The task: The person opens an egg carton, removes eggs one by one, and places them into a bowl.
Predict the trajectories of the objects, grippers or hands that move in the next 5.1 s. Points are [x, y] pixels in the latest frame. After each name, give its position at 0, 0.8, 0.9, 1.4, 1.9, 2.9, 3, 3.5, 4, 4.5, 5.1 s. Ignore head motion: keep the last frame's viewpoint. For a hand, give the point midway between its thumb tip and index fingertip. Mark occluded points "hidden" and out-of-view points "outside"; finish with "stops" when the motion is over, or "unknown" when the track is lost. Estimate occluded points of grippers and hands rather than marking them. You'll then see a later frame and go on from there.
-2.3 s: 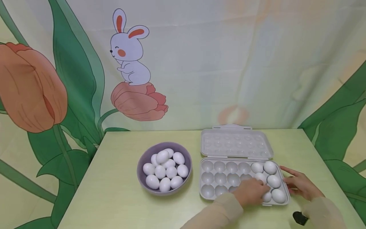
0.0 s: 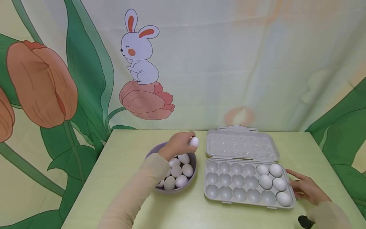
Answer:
white egg: [194, 142] [184, 159] [184, 159] [184, 159] [184, 160] stops
white egg: [265, 182] [265, 182] [265, 182] [265, 182] [265, 182] [265, 182] [265, 182] [265, 182] [265, 182] [266, 181] [254, 166]
left hand: [189, 141] [179, 155] [179, 155] [179, 155] [179, 155] [194, 147] [203, 147] [240, 166] [251, 174] [253, 173] [243, 162]

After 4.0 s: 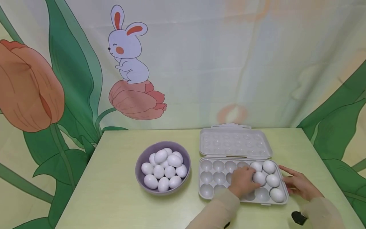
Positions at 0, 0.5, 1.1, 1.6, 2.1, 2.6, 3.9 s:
white egg: [259, 179] [260, 178] [248, 164] [212, 137] [177, 141] [167, 155] [162, 172]
left hand: [245, 172] [247, 170] [237, 160] [204, 138] [173, 140] [162, 155] [160, 167]

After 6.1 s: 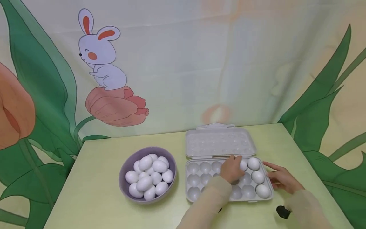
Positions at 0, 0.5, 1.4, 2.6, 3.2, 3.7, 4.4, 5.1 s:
white egg: [242, 165] [243, 165] [222, 139] [136, 161] [135, 164] [135, 166] stops
left hand: [232, 160] [231, 160] [214, 140] [135, 159] stops

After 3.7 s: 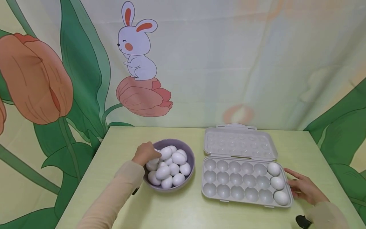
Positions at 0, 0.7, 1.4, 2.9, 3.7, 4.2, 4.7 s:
white egg: [281, 198] [281, 198] [281, 198] [281, 198] [283, 195] [283, 195] [278, 187]
left hand: [155, 148] [155, 148] [155, 148] [256, 174] [273, 190] [271, 188] [269, 177]

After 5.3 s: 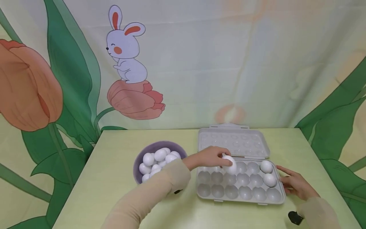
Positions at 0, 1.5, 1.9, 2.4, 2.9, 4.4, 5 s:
white egg: [229, 164] [170, 168] [172, 169] stops
left hand: [222, 157] [167, 161] [168, 164] [169, 165] [169, 165] [256, 170] [258, 171]

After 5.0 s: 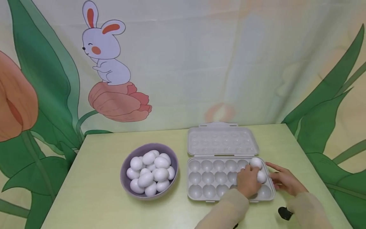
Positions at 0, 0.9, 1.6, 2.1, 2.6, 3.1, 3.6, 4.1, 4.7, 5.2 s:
white egg: [261, 177] [262, 177] [249, 159] [207, 132] [171, 143] [168, 151] [169, 153] [170, 156] [170, 158] [169, 160]
left hand: [247, 169] [248, 170] [238, 157] [201, 132] [169, 139] [165, 146] [166, 148] [166, 150] [166, 153] [177, 141]

